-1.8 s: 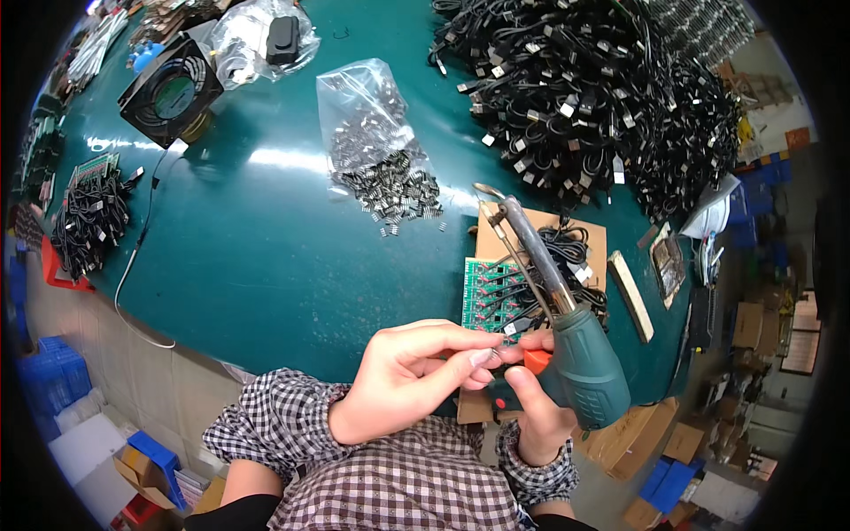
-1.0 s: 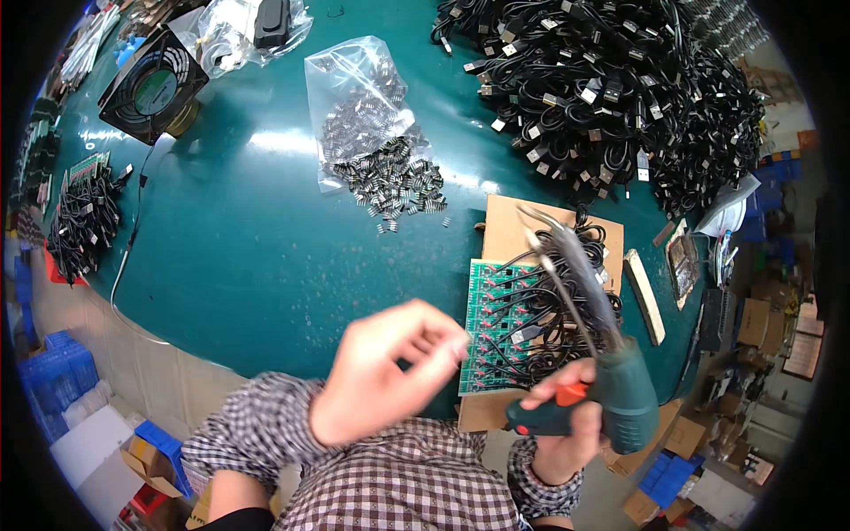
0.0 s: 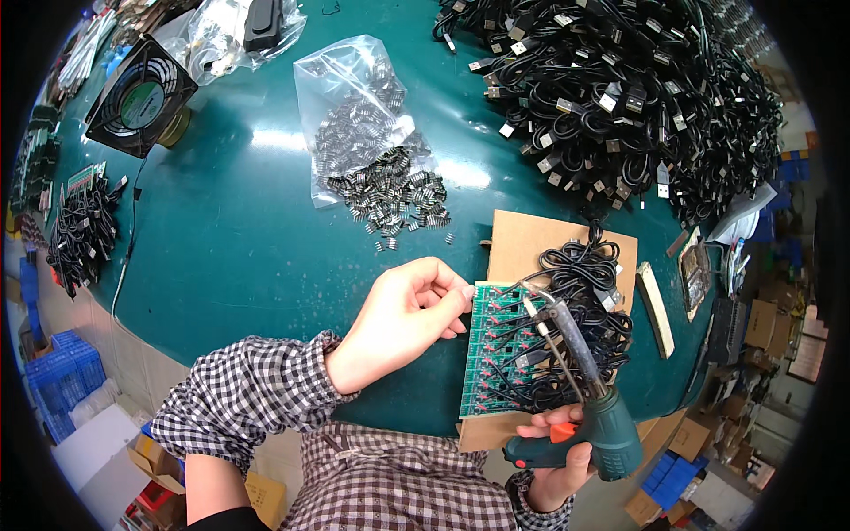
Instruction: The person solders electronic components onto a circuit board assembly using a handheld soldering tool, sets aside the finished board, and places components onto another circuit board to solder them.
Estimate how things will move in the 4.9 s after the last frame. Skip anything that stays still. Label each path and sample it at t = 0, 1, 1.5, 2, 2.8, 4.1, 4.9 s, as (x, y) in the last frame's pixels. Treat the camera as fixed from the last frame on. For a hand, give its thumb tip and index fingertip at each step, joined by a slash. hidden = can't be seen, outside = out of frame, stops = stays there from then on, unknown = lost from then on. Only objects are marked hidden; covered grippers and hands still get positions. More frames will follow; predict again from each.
green soldering gun: (602, 398) (571, 408) (567, 406) (572, 402) (565, 396) (569, 399) (563, 407)
right hand: (589, 445)/(577, 405) (551, 449)/(556, 414) (549, 446)/(554, 411) (551, 443)/(557, 408) (544, 438)/(555, 405) (550, 441)/(555, 405) (542, 446)/(547, 415)

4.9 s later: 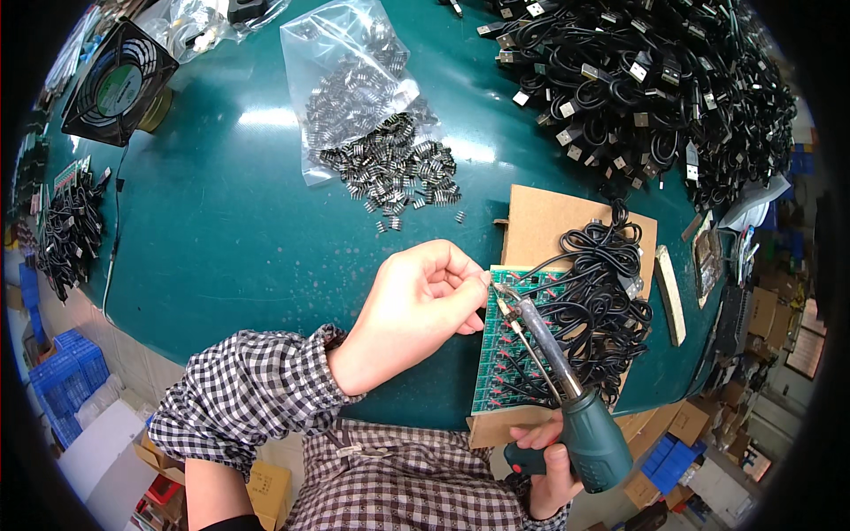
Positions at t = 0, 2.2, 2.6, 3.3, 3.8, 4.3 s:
green soldering gun: (579, 401) (589, 403) (602, 403) (615, 393) (614, 376) (623, 386)
left hand: (484, 282)/(480, 285) (484, 279)/(477, 287) (472, 278)/(474, 281) (381, 234)/(371, 224) (360, 221)/(353, 209) (463, 387)/(493, 349)
right hand: (558, 444)/(562, 408) (567, 448)/(569, 410) (587, 450)/(580, 409) (605, 442)/(587, 402) (598, 423)/(583, 385) (580, 442)/(583, 394)

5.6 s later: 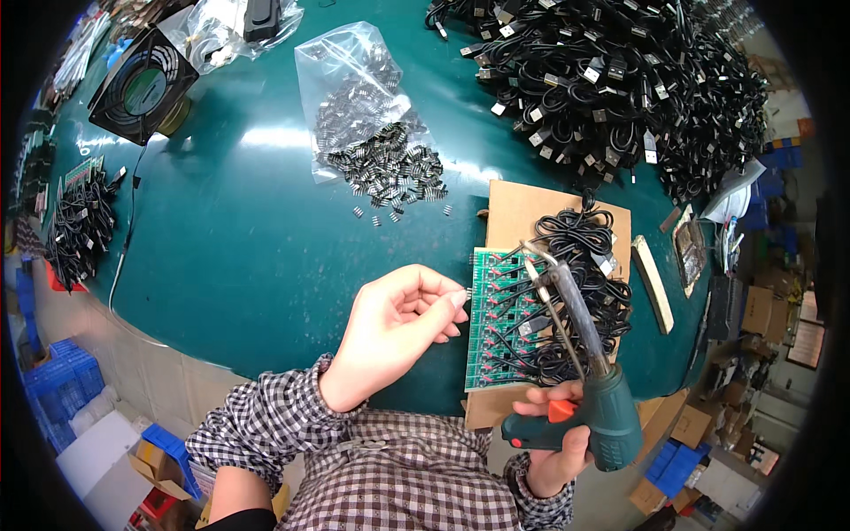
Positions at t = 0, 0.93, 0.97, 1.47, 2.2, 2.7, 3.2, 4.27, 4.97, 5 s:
green soldering gun: (603, 378) (600, 363) (601, 357) (589, 373) (573, 385) (575, 385) (571, 382) stops
small black pin connector: (467, 292) (472, 282) (472, 281) (474, 277) (473, 279) (472, 276) (472, 274) hidden (473, 273) (473, 273)
left hand: (458, 299)/(457, 297) (475, 285)/(473, 281) (475, 282)/(473, 279) (468, 281)/(470, 281) stops
right hand: (584, 428)/(569, 379) (578, 416)/(570, 375) (579, 415)/(570, 373) (581, 423)/(579, 378) (558, 432)/(564, 386) (560, 433)/(556, 395) (556, 432)/(554, 393) (555, 432)/(559, 387) (552, 429)/(546, 400) (551, 429)/(545, 399)

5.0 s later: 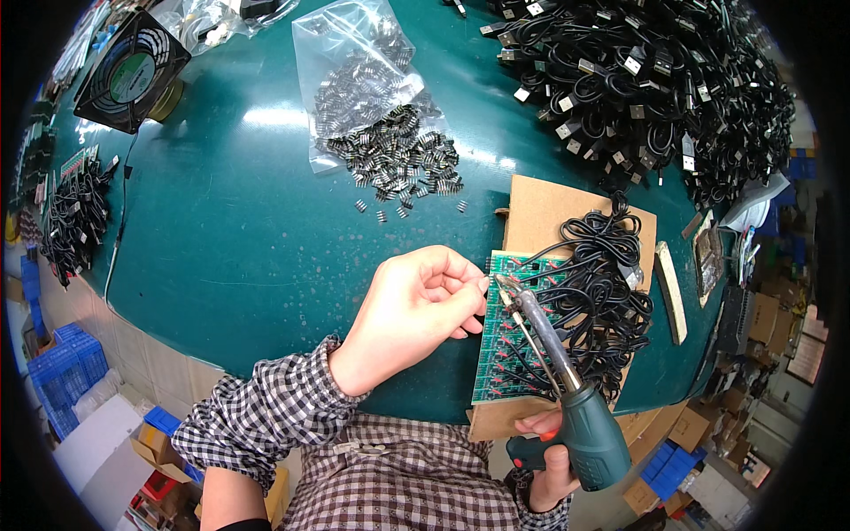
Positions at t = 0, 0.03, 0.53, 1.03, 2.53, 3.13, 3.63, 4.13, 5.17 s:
green soldering gun: (579, 393) (579, 393) (576, 396) (576, 400) (586, 403) (613, 392) (615, 399) (616, 374) (601, 417)
small black pin connector: (402, 212) (402, 212) (402, 212) (402, 212) (402, 212) hidden hidden (532, 401) (483, 292)
right hand: (559, 449)/(554, 413) (558, 448)/(554, 413) (554, 451)/(547, 420) (553, 451)/(539, 433) (566, 456)/(551, 427) (602, 452)/(588, 400) (603, 455)/(592, 401) (527, 410)/(567, 391) (578, 459)/(582, 409)

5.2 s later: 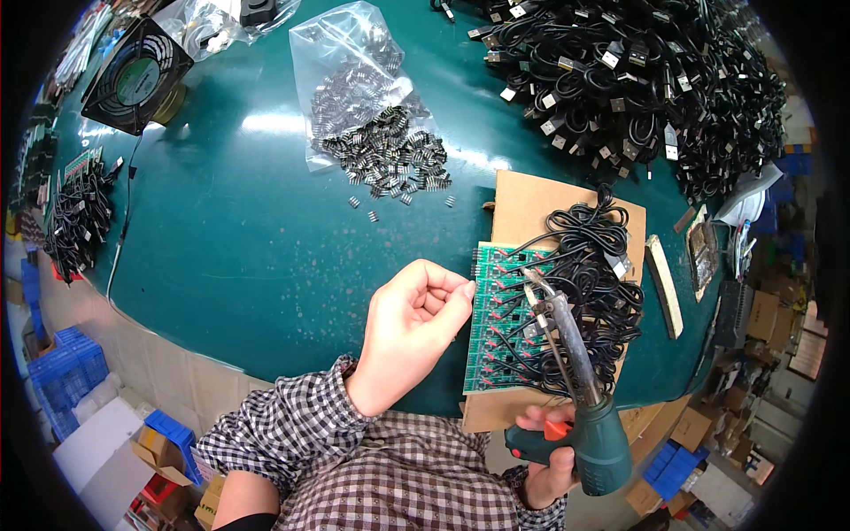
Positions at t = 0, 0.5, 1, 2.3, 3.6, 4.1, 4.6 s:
green soldering gun: (594, 408) (582, 412) (577, 413) (563, 400) (563, 400) (562, 405) (570, 407)
right hand: (570, 449)/(575, 401) (560, 456)/(550, 420) (553, 455)/(544, 424) (536, 440)/(534, 426) (538, 442)/(534, 423) (536, 446)/(532, 427) (546, 448)/(533, 437)

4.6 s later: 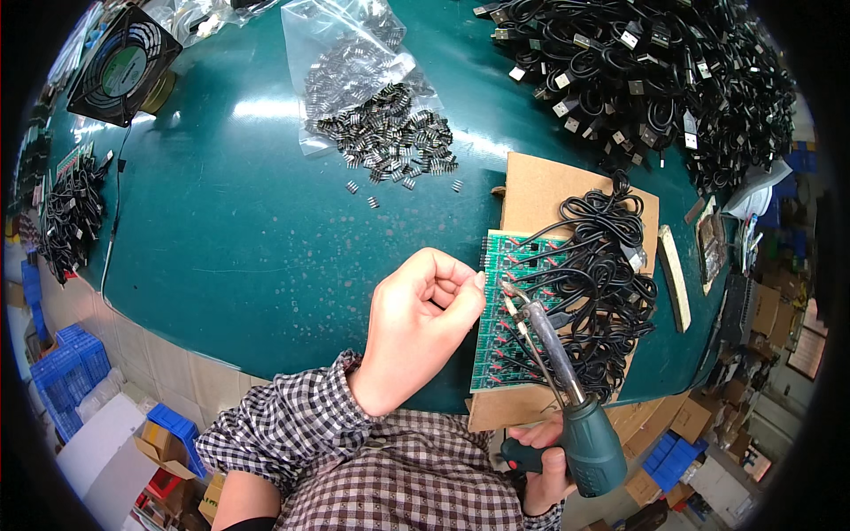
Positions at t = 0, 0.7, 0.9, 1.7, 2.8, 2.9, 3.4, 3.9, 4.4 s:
green soldering gun: (580, 405) (609, 384) (609, 388) (606, 375) (598, 414) (591, 413) (574, 409) (569, 403) (566, 405)
small black pin connector: (373, 202) hidden hidden (530, 393) (478, 288) stops
right hand: (555, 449)/(541, 435) (589, 435)/(582, 391) (592, 441)/(583, 391) (531, 406)/(551, 396) (567, 455)/(574, 412) (563, 455)/(564, 412) (549, 452)/(542, 423) (542, 444)/(535, 428) (538, 448)/(531, 438)

